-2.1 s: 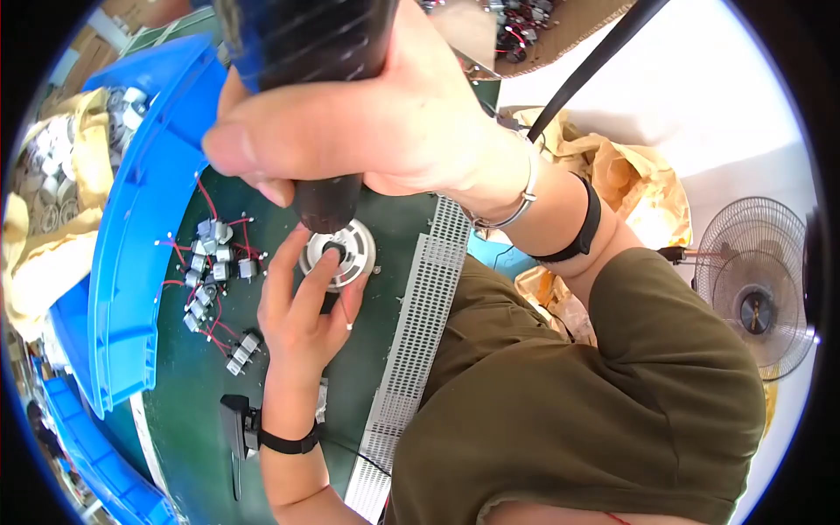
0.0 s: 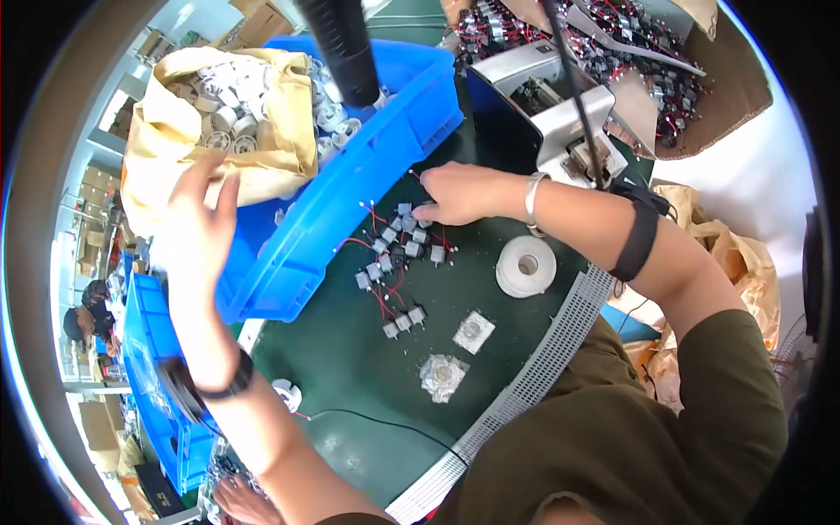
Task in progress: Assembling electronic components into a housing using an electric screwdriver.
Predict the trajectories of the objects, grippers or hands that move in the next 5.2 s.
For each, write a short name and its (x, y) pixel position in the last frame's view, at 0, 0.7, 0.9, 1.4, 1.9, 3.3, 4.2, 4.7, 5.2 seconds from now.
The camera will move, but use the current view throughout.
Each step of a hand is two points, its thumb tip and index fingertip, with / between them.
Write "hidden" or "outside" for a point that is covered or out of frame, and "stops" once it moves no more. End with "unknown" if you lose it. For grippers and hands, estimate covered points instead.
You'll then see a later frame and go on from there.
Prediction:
black electric screwdriver: (341, 46) (341, 46) (341, 46) (341, 46) (341, 46) (615, 113) (558, 165) (553, 163) (541, 160)
round white plastic housing: hidden hidden (211, 150) (540, 266) (531, 273) (542, 258) (534, 263) (528, 267) (526, 263)
small motor with red wires: hidden (438, 227) (513, 222) (590, 229) (541, 268) (525, 262) stops
left hand: (228, 194)/(217, 171) (247, 122)/(231, 117) (224, 163)/(212, 150) (525, 291)/(519, 232) (520, 290)/(508, 237) (514, 293)/(510, 264) (523, 287)/(516, 265) stops
right hand: (417, 220)/(432, 197) (448, 252)/(432, 236) (505, 256)/(487, 230) (555, 241)/(547, 218) (533, 271)/(520, 264) (609, 89)/(623, 64) (565, 168)/(583, 124) (545, 188)/(525, 88) (500, 187)/(510, 171)

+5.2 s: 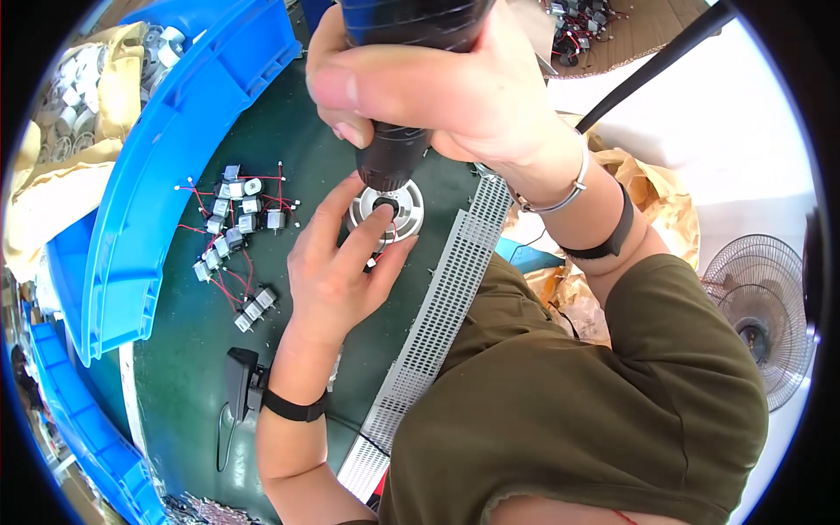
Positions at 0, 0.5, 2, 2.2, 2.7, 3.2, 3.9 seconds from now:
black electric screwdriver: (404, 79) (393, 63) (140, 74) stops
round white plastic housing: (387, 210) (356, 222) (167, 421) stops
round white plastic housing: hidden hidden hidden (73, 206) (381, 216) (382, 217) (375, 207)
small motor with red wires: (386, 207) (353, 224) hidden (166, 420) stops
small motor with red wires: hidden hidden (302, 255) (383, 200) (402, 172) (378, 191) (379, 207)
left hand: (402, 237)/(386, 213) (359, 254)/(328, 219) (74, 111)/(80, 95) (79, 210)/(74, 155) (393, 234)/(367, 174) (409, 256)/(363, 174) (415, 231)/(345, 175)
right hand: (314, 102)/(321, 69) outside (333, 265)/(292, 246) (415, 202)/(381, 174) (423, 191)/(403, 152) (404, 195)/(382, 175) (386, 198)/(370, 163)

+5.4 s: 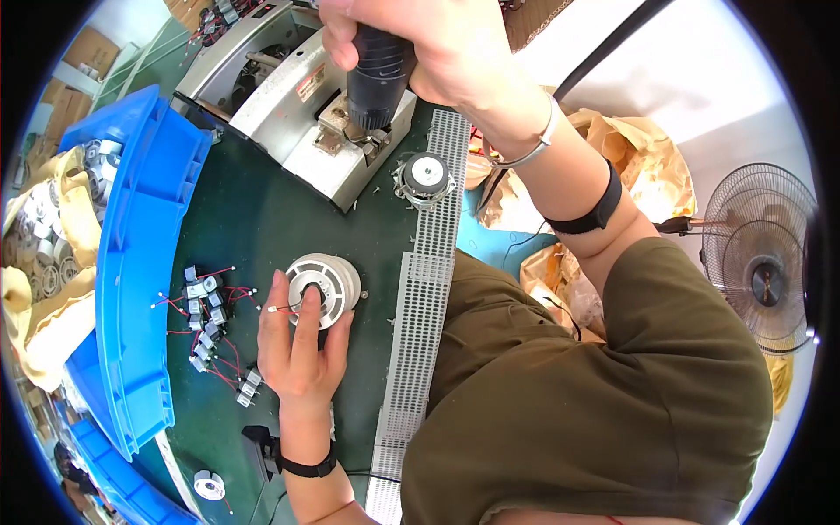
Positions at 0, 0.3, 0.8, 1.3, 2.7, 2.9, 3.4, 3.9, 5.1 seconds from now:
black electric screwdriver: (381, 66) (411, 93) (317, 171) (325, 173) (315, 189) (324, 189) (320, 200) (306, 216) (309, 209)
round white plastic housing: (319, 290) (307, 307) (289, 346) (285, 339) (278, 375) (282, 366) (283, 367) (282, 376) (284, 359)
left hand: (340, 310)/(309, 289) (342, 304)/(313, 284) (345, 299)/(318, 282) (346, 298)/(317, 283) (332, 292)/(312, 275) stops
right hand: outside outside (107, 299)/(82, 150) (120, 282)/(103, 122) (102, 193)/(102, 215) (114, 227)/(105, 219) (120, 286)/(104, 228) (151, 361)/(104, 254) (179, 340)/(127, 234)

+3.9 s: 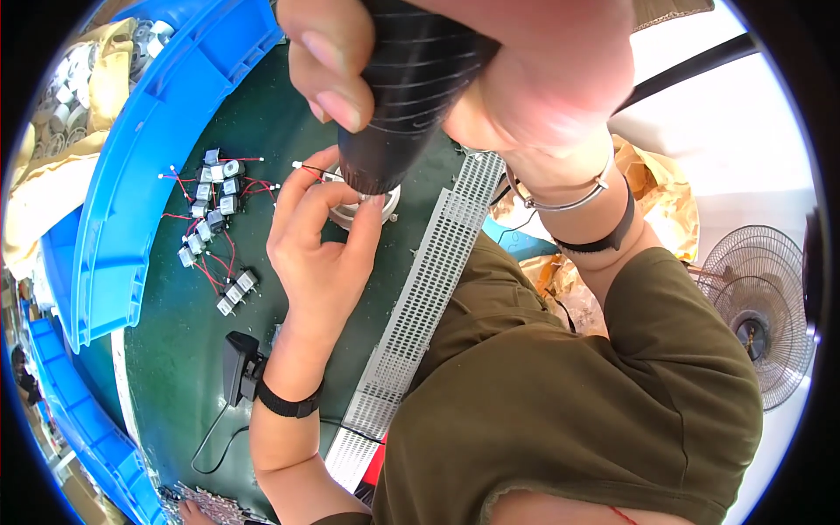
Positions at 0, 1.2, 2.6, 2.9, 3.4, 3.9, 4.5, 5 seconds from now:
black electric screwdriver: (413, 85) (423, 77) (497, 9) outside (344, 2) hidden hidden hidden
round white plastic housing: (364, 198) (369, 184) (344, 191) (235, 289) (130, 469) stops
small motor with red wires: hidden hidden (366, 187) (280, 205) hidden hidden hidden hidden
small motor with red wires: hidden hidden hidden hidden hidden hidden (292, 178) (376, 123)
left hand: (370, 202)/(355, 197) (365, 203)/(357, 184) (388, 214)/(368, 191) (298, 233)/(255, 214) (185, 254)/(156, 245) (150, 202)/(151, 191) (82, 114)/(83, 113) (76, 125)/(76, 114)
right hand: outside outside (347, 84)/outside unknown

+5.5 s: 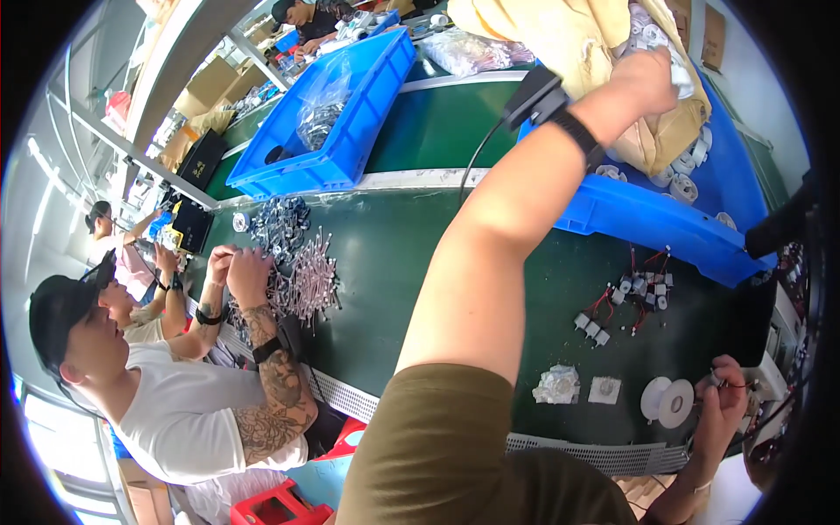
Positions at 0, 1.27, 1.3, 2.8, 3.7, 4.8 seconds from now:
black electric screwdriver: (785, 226) (785, 226) (785, 226) (785, 226) hidden (766, 451)
small motor with red wires: (718, 379) (723, 432) (722, 433) (698, 408) hidden (674, 399)
left hand: (667, 91)/(656, 69) (672, 376)/(675, 361) (672, 378)/(676, 359) (654, 420)/(696, 371) (651, 416)/(671, 401) (647, 405)/(670, 395)
right hand: (709, 389)/(717, 375) (700, 429)/(720, 412) (698, 430)/(719, 412) (691, 414)/(694, 404) unknown

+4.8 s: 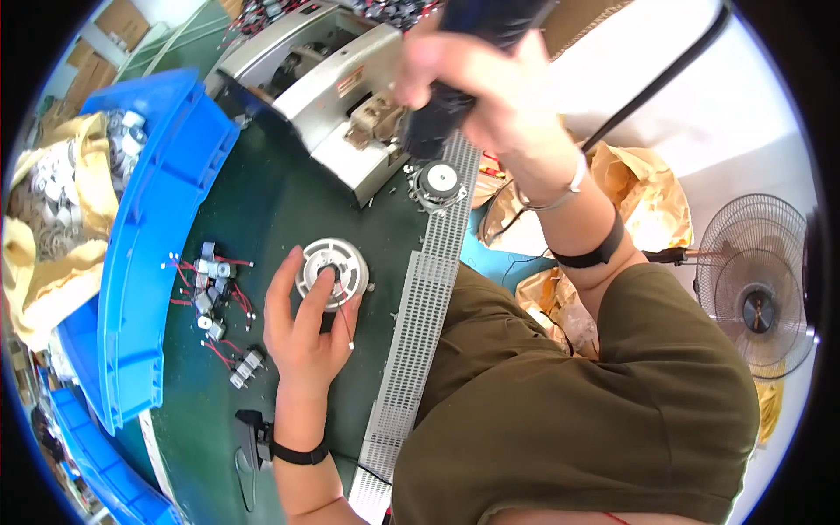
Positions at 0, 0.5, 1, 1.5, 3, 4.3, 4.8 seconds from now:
black electric screwdriver: (462, 68) (304, 150) (300, 158) (261, 158) hidden hidden (111, 173)
round white plastic housing: (329, 272) (340, 265) (339, 267) (342, 267) (179, 459) stops
round white plastic housing: hidden hidden hidden hidden hidden (78, 279) (336, 286)
small motor with red wires: (329, 273) (338, 264) (337, 265) (339, 265) (179, 460) stops
small motor with red wires: hidden hidden hidden hidden (200, 390) (378, 161) (356, 229)
left hand: (348, 293)/(329, 270) (353, 285)/(334, 264) (357, 289)/(335, 266) (360, 288)/(338, 265) (217, 365)/(200, 371) (85, 254)/(68, 273) (370, 298)/(321, 265)
right hand: (406, 49)/(401, 25) (218, 213)/(208, 172) (205, 238)/(160, 107) (191, 260)/(174, 185) (251, 358)/(208, 322) (399, 169)/(370, 150) (374, 243)/(348, 209)

